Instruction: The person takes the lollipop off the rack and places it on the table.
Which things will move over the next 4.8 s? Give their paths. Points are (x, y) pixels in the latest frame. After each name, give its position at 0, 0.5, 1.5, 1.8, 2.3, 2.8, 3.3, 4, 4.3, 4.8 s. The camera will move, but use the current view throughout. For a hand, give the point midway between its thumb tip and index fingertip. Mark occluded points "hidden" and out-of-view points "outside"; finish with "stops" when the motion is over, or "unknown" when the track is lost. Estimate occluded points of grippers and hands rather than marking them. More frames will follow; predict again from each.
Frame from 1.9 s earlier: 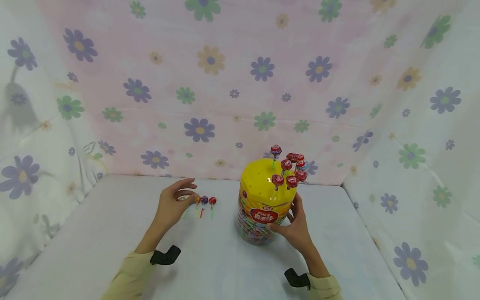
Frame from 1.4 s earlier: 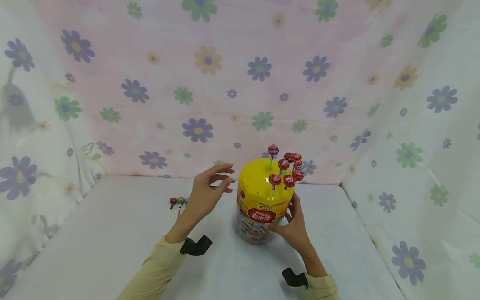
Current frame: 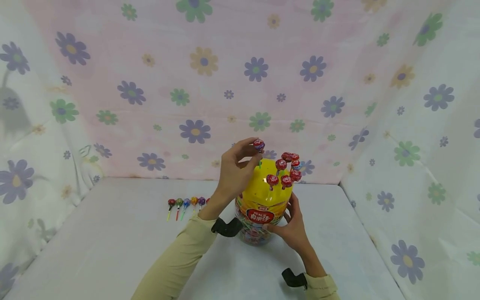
purple lollipop with green stick: (259, 145) (225, 160) (164, 201) stops
left hand: (255, 148) (222, 163) (160, 202) (153, 207) (158, 204) (158, 205) (163, 198) (239, 190) (257, 185) (268, 183)

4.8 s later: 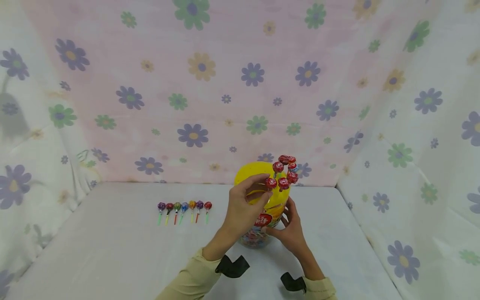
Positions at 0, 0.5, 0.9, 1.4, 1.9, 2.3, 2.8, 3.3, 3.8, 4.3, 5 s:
red lollipop with yellow stick: (271, 183) (268, 175) (247, 183) (213, 211) (200, 220) (201, 218) (201, 219) stops
left hand: (266, 185) (263, 176) (243, 183) (209, 212) (196, 222) (197, 219) (195, 221) (206, 213) (233, 197) (260, 174) (270, 171)

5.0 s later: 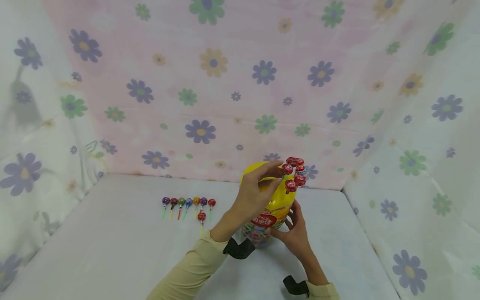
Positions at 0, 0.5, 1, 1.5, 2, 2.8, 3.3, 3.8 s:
red lollipop with green stick: (287, 169) (286, 166) (263, 182) (221, 206) (191, 219) (196, 213) (197, 212) hidden
left hand: (278, 172) (281, 169) (257, 185) (217, 208) (187, 222) (191, 214) (191, 214) (199, 207)

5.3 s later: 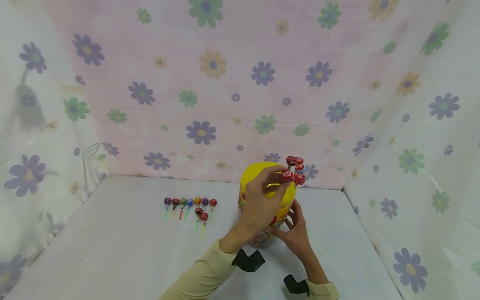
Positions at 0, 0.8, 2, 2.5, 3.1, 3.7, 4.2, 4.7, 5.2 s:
red lollipop with yellow stick: (287, 175) (216, 205) (189, 213) stops
dark red lollipop with green stick: (291, 160) (291, 160) (291, 160) (291, 160) (291, 160) (291, 160) (292, 159) (292, 157) (268, 165)
left hand: (283, 178) (212, 206) (186, 213) (186, 210) (224, 195) (264, 174) (283, 164) (288, 158) (262, 167)

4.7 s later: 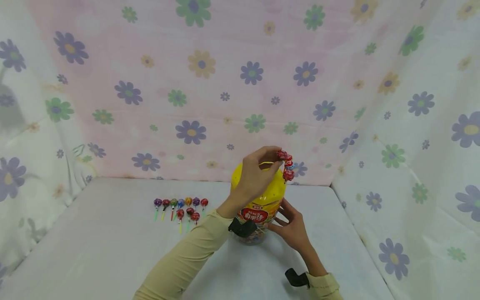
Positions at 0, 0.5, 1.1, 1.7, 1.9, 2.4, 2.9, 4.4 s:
dark red lollipop with green stick: (282, 155) (258, 163) (190, 200) (176, 216) (175, 218) (172, 220) (172, 224) (171, 216)
left hand: (278, 156) (252, 165) (186, 201) (172, 217) (172, 219) (169, 221) (168, 224) (167, 212)

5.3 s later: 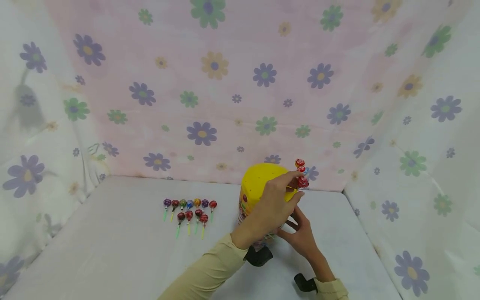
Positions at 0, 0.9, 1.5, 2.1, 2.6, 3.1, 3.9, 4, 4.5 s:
red lollipop with yellow stick: (303, 182) (191, 204) (175, 217) stops
blue lollipop with yellow stick: (301, 169) (301, 169) (301, 169) (301, 169) (302, 169) (303, 160) (164, 215) (159, 221) (168, 217)
left hand: (300, 184) (186, 204) (169, 216) (234, 190) (297, 176) (300, 163) (163, 214) (158, 220) (162, 217)

